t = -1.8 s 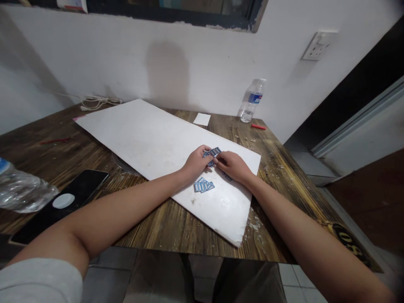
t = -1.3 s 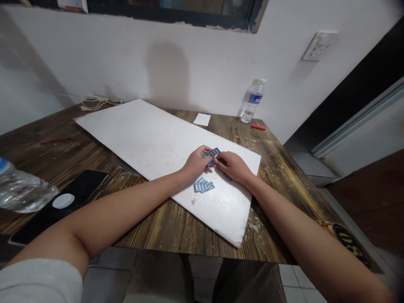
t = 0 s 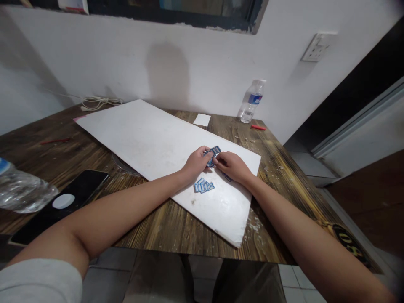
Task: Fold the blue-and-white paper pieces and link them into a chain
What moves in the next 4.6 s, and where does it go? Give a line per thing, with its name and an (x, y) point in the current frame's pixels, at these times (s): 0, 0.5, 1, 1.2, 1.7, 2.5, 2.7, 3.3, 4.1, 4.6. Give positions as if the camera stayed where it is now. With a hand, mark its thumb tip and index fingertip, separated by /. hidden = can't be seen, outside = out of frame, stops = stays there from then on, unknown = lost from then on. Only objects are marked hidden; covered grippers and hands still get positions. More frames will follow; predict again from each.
left hand: (213, 153)/(213, 155) (213, 152)/(213, 156) (214, 153)/(213, 156) (214, 153)/(214, 156) (214, 153)/(214, 157) (215, 154)/(215, 157) (216, 155)/(215, 158) (218, 158)/(217, 161) stops

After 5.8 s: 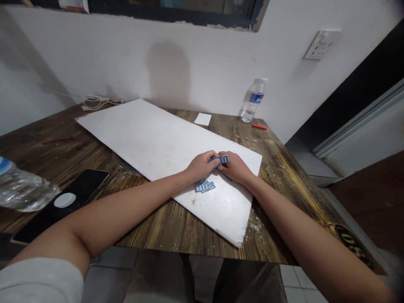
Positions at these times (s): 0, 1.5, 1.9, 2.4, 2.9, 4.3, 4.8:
folded blue-and-white paper strip: (222, 160) (221, 164) (222, 164) (222, 163) (221, 163) (214, 151) (214, 151)
blue-and-white paper chain link: hidden hidden hidden (215, 175) (215, 175) (214, 162) (214, 162)
left hand: (220, 160)/(219, 162) (221, 166)/(222, 168) (221, 165)/(223, 167) (221, 165)/(222, 167) (221, 165)/(222, 167) (216, 151)/(212, 158) (216, 151)/(212, 158)

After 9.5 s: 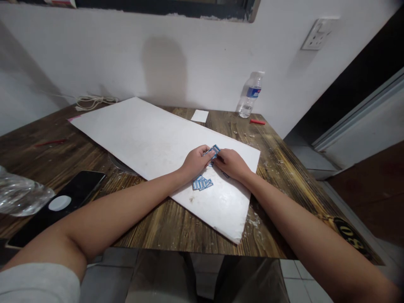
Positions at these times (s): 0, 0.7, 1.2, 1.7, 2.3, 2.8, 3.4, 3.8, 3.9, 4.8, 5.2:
folded blue-and-white paper strip: (213, 151) (215, 154) (223, 167) (221, 163) (219, 157) stops
left hand: (215, 151)/(212, 158) (217, 153)/(213, 159) (224, 168)/(222, 171) (223, 164)/(219, 169) (221, 158)/(216, 164) stops

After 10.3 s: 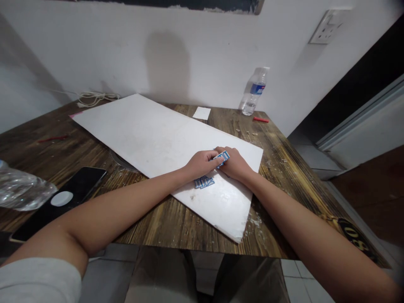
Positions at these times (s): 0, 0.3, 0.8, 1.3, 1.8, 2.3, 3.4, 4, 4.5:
left hand: (225, 158)/(218, 166) (226, 161)/(217, 168) (226, 161)/(217, 169) (227, 161)/(216, 169) (228, 163)/(219, 171) (229, 165)/(220, 173) (228, 163)/(219, 171) stops

